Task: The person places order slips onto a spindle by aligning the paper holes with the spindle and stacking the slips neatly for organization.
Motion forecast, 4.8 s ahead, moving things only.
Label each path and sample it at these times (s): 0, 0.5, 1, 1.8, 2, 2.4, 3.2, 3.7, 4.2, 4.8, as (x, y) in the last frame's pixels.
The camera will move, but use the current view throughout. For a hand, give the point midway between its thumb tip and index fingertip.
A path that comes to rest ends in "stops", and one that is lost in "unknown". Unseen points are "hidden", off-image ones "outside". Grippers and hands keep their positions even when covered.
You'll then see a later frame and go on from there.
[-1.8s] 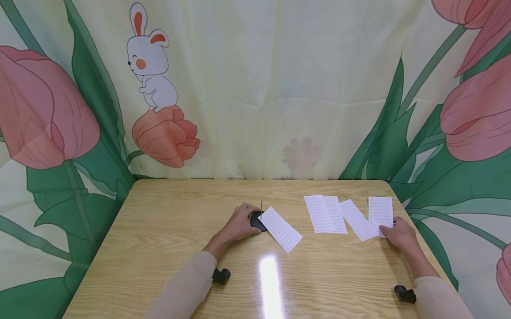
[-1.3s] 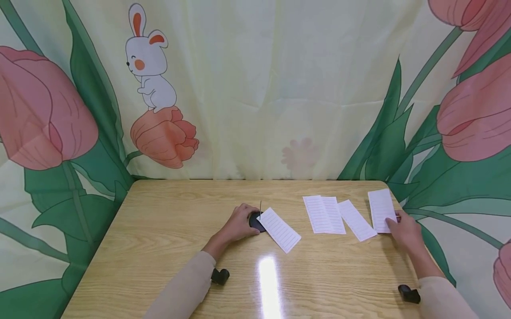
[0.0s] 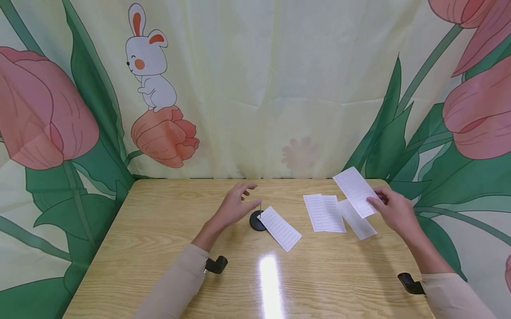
white printed order slip: (357, 191) (340, 189) (322, 189) (299, 190) (295, 193) (287, 198) (285, 203) stops
left hand: (262, 193) (267, 183) (277, 177) (281, 180) (278, 181) (271, 188) (267, 195) stops
right hand: (373, 196) (357, 193) (337, 191) (313, 192) (308, 194) (301, 199) (297, 203) stops

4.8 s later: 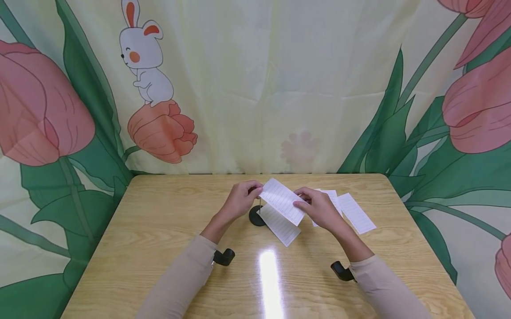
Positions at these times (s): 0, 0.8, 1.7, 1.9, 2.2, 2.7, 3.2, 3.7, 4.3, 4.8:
white printed order slip: (283, 201) (282, 206) (279, 215) (279, 217) (279, 220) (279, 222) stops
left hand: (266, 191) (265, 196) (263, 201) (263, 204) (262, 207) (263, 210) (262, 210) (260, 210) (262, 214) (262, 215)
right hand: (296, 201) (295, 205) (293, 217) (293, 219) (293, 222) (294, 224) (294, 226) (307, 221) (338, 216) (362, 217)

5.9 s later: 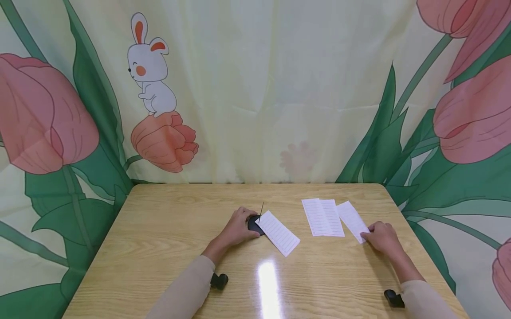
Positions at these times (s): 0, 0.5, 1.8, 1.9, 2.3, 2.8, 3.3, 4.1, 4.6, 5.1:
white printed order slip: (353, 222) (355, 220) (365, 209) (363, 208) (357, 199) (341, 192) (325, 189) (306, 188) (295, 194) (291, 200)
left hand: (262, 225) (262, 225) (260, 215) (259, 211) (260, 200) (268, 190) (282, 183) (285, 182) (276, 186) (271, 192)
right hand: (371, 234) (372, 232) (386, 217) (385, 215) (378, 207) (364, 199) (347, 193) (326, 193) (315, 200) (309, 206)

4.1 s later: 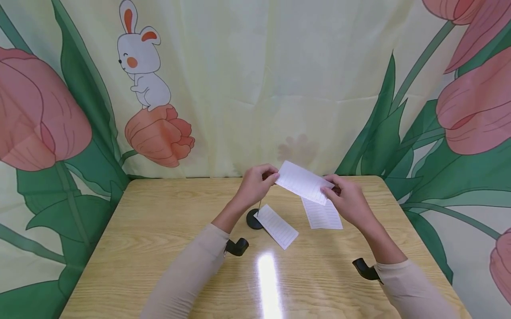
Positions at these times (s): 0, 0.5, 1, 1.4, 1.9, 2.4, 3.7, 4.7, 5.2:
white printed order slip: (303, 183) (292, 188) (288, 194) (286, 198) (285, 199) (285, 201) (281, 210) (278, 222) (277, 225)
left hand: (282, 176) (273, 181) (268, 186) (267, 191) (267, 192) (267, 193) (265, 199) (262, 209) (262, 212)
right hand: (324, 187) (313, 194) (307, 200) (305, 203) (304, 203) (303, 206) (298, 217) (294, 226) (292, 231)

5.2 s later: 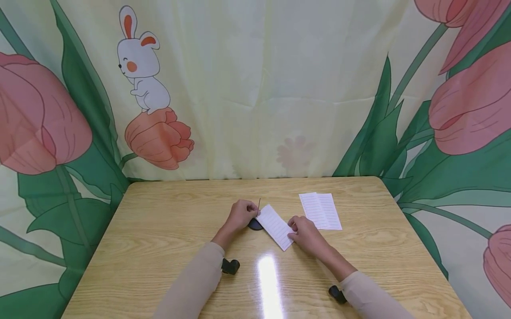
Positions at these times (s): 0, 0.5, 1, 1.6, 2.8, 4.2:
right hand: (292, 232) (292, 232) (306, 228) (332, 219) (340, 219) (348, 213)

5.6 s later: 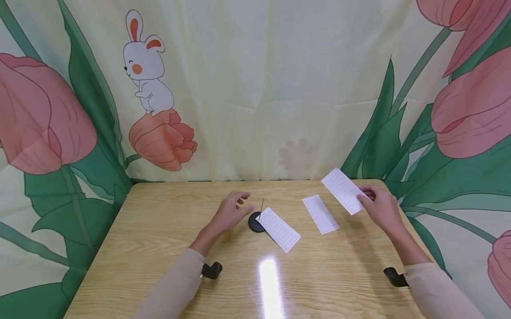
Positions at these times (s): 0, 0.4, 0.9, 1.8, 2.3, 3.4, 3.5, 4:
white printed order slip: (344, 191) (339, 186) (332, 185) (312, 186) (300, 189) (287, 200) stops
left hand: (255, 201) (261, 190) (275, 179) (292, 175) (282, 177) (270, 191) stops
right hand: (363, 194) (359, 187) (354, 186) (330, 185) (317, 189) (304, 201) stops

